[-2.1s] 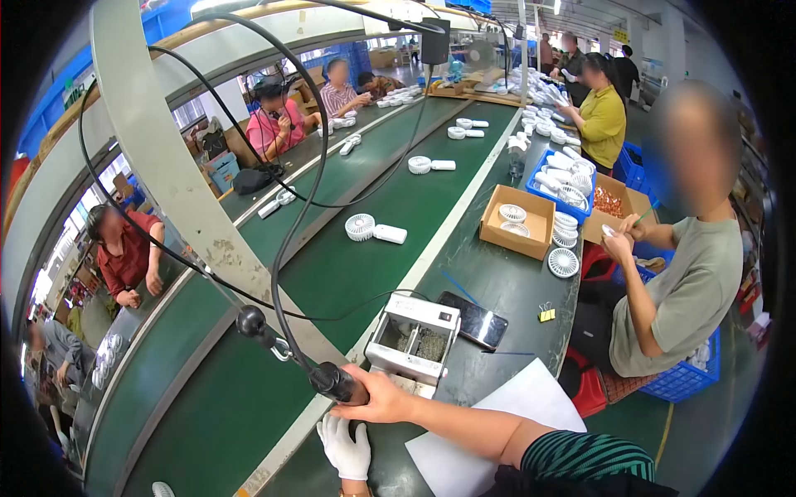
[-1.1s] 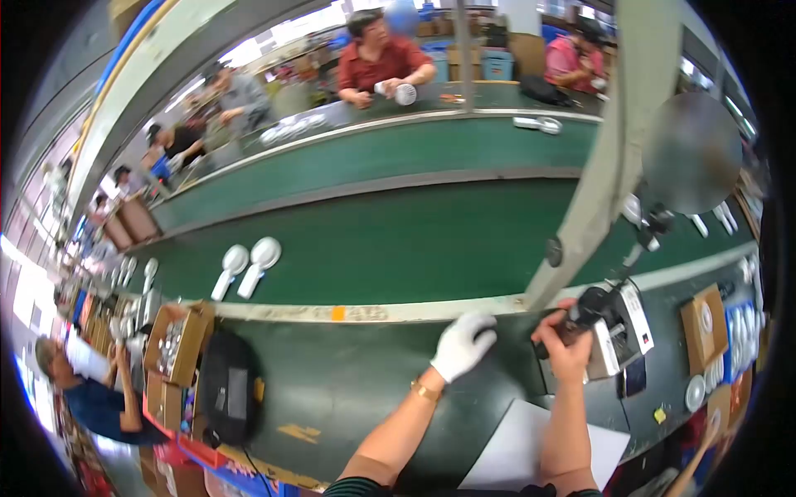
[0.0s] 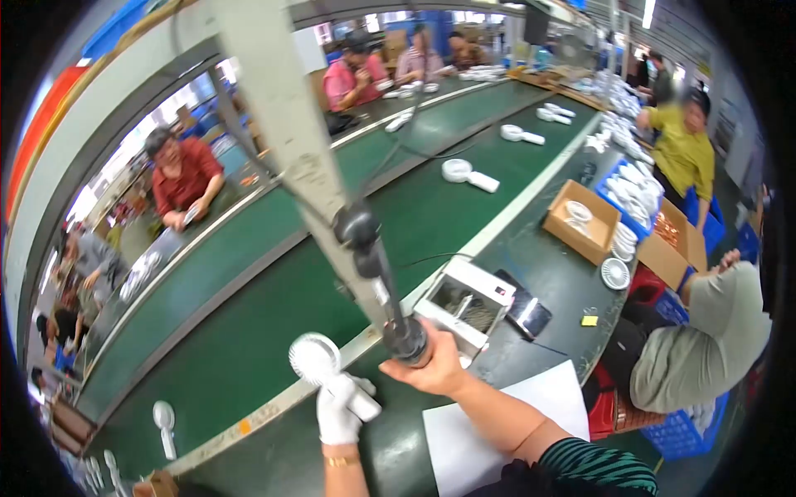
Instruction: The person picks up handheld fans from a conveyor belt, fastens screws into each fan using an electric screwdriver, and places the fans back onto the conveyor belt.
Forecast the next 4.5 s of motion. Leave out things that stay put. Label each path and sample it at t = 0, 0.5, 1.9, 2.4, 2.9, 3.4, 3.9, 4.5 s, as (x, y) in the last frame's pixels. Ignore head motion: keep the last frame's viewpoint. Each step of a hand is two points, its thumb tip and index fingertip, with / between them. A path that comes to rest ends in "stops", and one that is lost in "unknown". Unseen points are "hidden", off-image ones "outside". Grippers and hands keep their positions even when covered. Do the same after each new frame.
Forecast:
black electric screwdriver: (408, 342) (388, 347) (409, 326) (412, 342) (430, 314) (414, 325) (368, 407) (417, 321)
white handheld fan: (331, 374) (393, 391) (381, 386) (383, 386) (386, 385) (388, 386) (391, 379) (396, 379)
left hand: (351, 383)/(353, 382) (403, 392)/(407, 391) (400, 392)/(399, 387) (400, 394)/(398, 386) (401, 395)/(400, 386) (400, 393)/(399, 387) (381, 391)/(384, 383) (417, 397)/(406, 386)
right hand: (382, 370)/(393, 318) (382, 371)/(386, 321) (379, 359)/(382, 326) (377, 373)/(381, 336) (401, 343)/(407, 319) (380, 358)/(385, 330) (362, 415)/(355, 389) (385, 348)/(390, 324)

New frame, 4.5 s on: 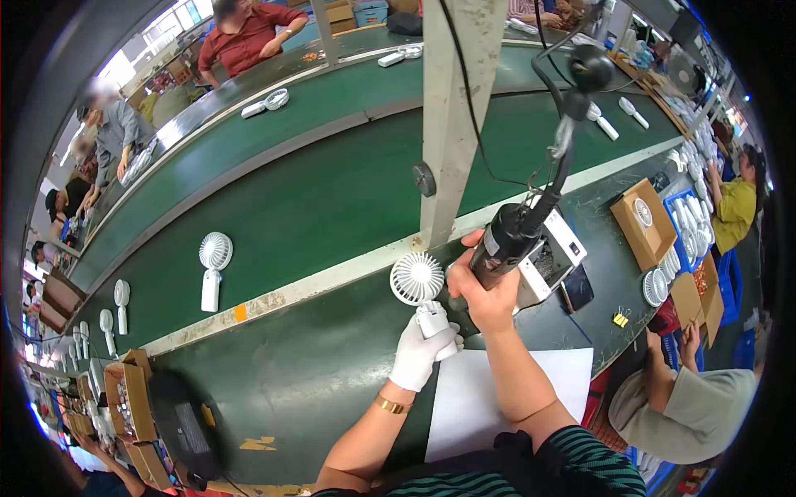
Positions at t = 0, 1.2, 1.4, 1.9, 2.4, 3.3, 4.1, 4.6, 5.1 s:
black electric screwdriver: (502, 246) (570, 269) (567, 265) (505, 301) (593, 247) (564, 280) (505, 249) (503, 252) (429, 318)
white handheld fan: (425, 302) (511, 132) stops
white handheld fan: (214, 268) (214, 268) (214, 268) (214, 268) (214, 268) (214, 268) (382, 303) (405, 307) (406, 307)
left hand: (453, 332)/(443, 316) (432, 291)/(426, 275) (469, 331)/(469, 327) (471, 328)/(473, 324) (462, 329)/(462, 325) (527, 255)/(535, 238) (418, 310)/(417, 304) (436, 320)/(435, 314) (418, 314)/(428, 300)
right hand: (455, 266)/(469, 239) (496, 278)/(527, 239) (500, 275)/(526, 236) (493, 339)/(511, 266) (558, 281)/(563, 224) (504, 310)/(522, 256) (451, 273)/(473, 250) (454, 275)/(464, 237) (395, 338)/(399, 296)

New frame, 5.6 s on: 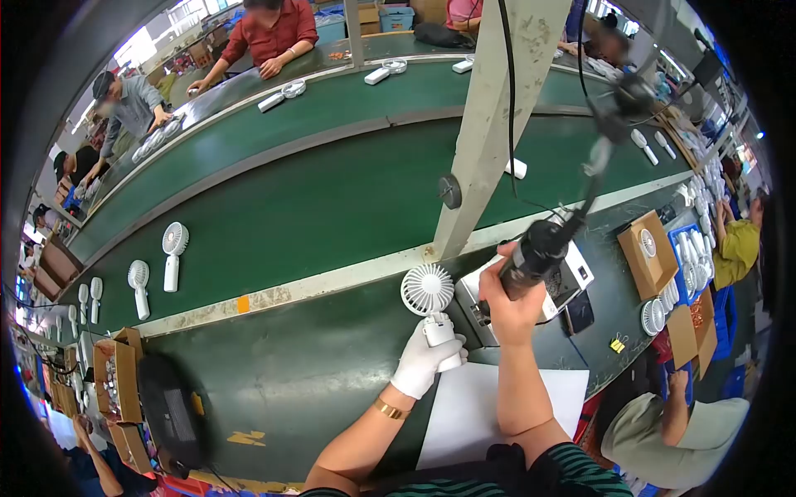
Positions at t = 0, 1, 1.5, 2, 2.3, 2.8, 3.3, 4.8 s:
black electric screwdriver: (532, 258) (472, 293) (489, 277) (480, 270) (480, 269) (518, 267) (524, 271) (505, 273)
white handheld fan: (434, 313) (441, 307) (409, 168) stops
white handheld fan: (174, 255) (174, 255) (174, 255) (174, 255) (335, 250) (439, 312) (351, 243) (366, 185)
white handheld fan: (139, 287) (139, 287) (139, 287) (139, 287) (139, 287) (139, 287) (139, 287) (197, 261)
left hand: (458, 344)/(451, 325) (457, 339)/(451, 325) (331, 212)/(310, 201) (225, 250)/(218, 236) (339, 271)/(337, 258) (445, 330)/(443, 320) (383, 262)/(376, 250) (207, 261)/(202, 270)
right hand: (486, 273)/(504, 249) (436, 301)/(440, 291) (473, 294)/(506, 246) (464, 293)/(491, 249) (463, 298)/(489, 249) (480, 289)/(483, 254) (481, 284)/(492, 249) (460, 288)/(478, 256)

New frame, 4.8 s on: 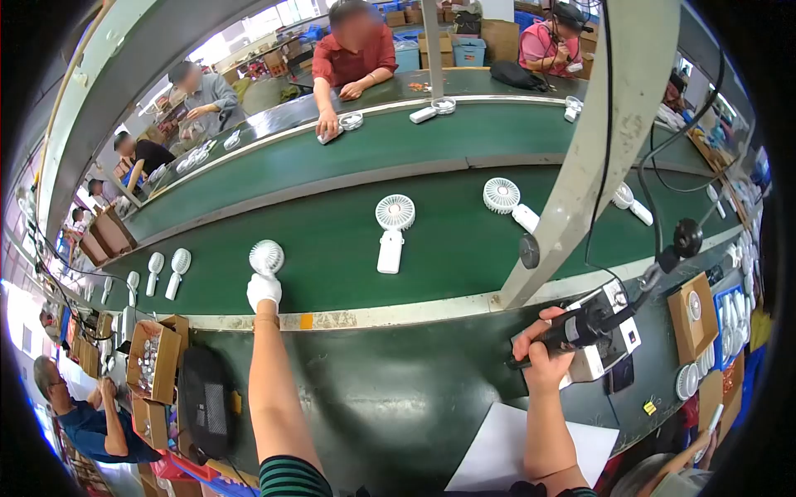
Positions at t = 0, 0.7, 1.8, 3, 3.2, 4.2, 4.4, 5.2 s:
black electric screwdriver: (566, 333) (568, 337) (589, 324) (577, 363) (565, 337) (563, 330) stops
white handheld fan: (266, 272) (476, 358) (487, 356) (503, 331) (472, 204) stops
left hand: (275, 272)/(267, 279) (495, 376)/(494, 369) (508, 391)/(505, 373) (493, 379)/(485, 360) (443, 313)/(406, 285) (492, 370)/(496, 365) (492, 370)/(494, 365) (495, 370)/(499, 360)
right hand: (525, 342)/(545, 314) (525, 352)/(542, 319) (543, 334)/(562, 311) (540, 366)/(554, 332) (533, 340)/(547, 309) (541, 337)/(544, 303) (541, 334)/(550, 300) (528, 346)/(540, 310)

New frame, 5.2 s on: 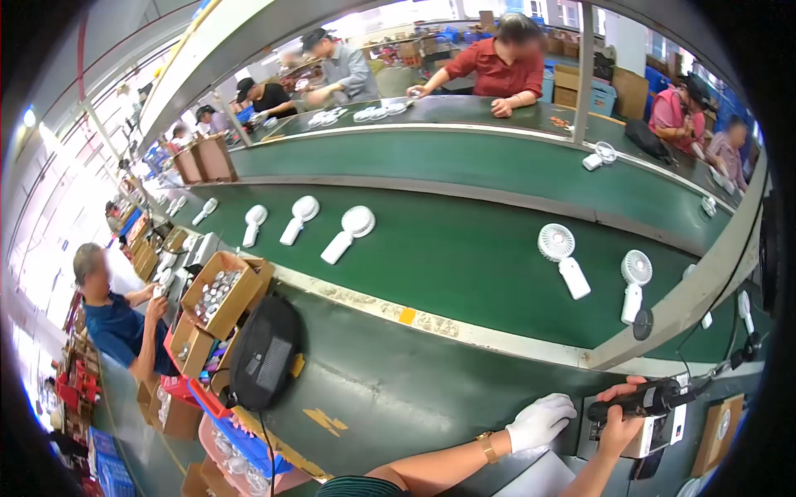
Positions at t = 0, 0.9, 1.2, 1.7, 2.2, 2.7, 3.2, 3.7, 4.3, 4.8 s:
black electric screwdriver: (641, 401) (645, 399) (628, 393) (631, 390) (631, 389) (629, 386) (634, 388) stops

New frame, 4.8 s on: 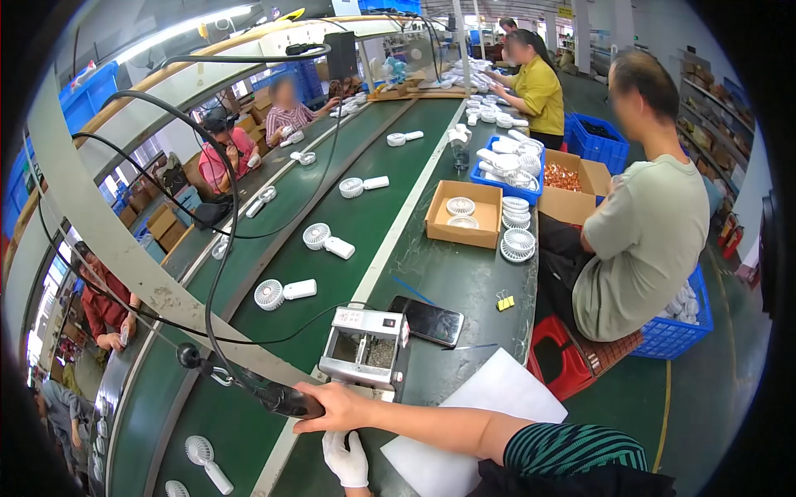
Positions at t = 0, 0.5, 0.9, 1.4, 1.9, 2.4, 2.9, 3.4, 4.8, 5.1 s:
black electric screwdriver: (290, 401) (292, 402) (292, 403) (302, 393) (320, 377) (319, 374) (317, 391) (314, 460) (317, 402) (321, 407)
white handheld fan: (208, 462) (208, 462) (208, 462) (208, 462) (193, 445) (186, 484) (232, 474) (212, 476) (257, 462) (252, 465)
left hand: (353, 436)/(349, 430) (352, 436)/(349, 430) (352, 435)/(349, 429) (315, 441)/(311, 436) (252, 427)/(246, 428) (324, 449)/(315, 435) (344, 447)/(339, 440) (332, 447)/(331, 436) (366, 443)/(358, 436) (363, 443)/(356, 437)
right hand: (299, 430)/(293, 396) (298, 431)/(294, 395) (299, 431)/(294, 395) (302, 429)/(301, 397) (311, 417)/(295, 375) (309, 404)/(302, 381) (305, 427)/(296, 398) (317, 473)/(291, 451) (305, 435)/(299, 415) (308, 440)/(299, 420)

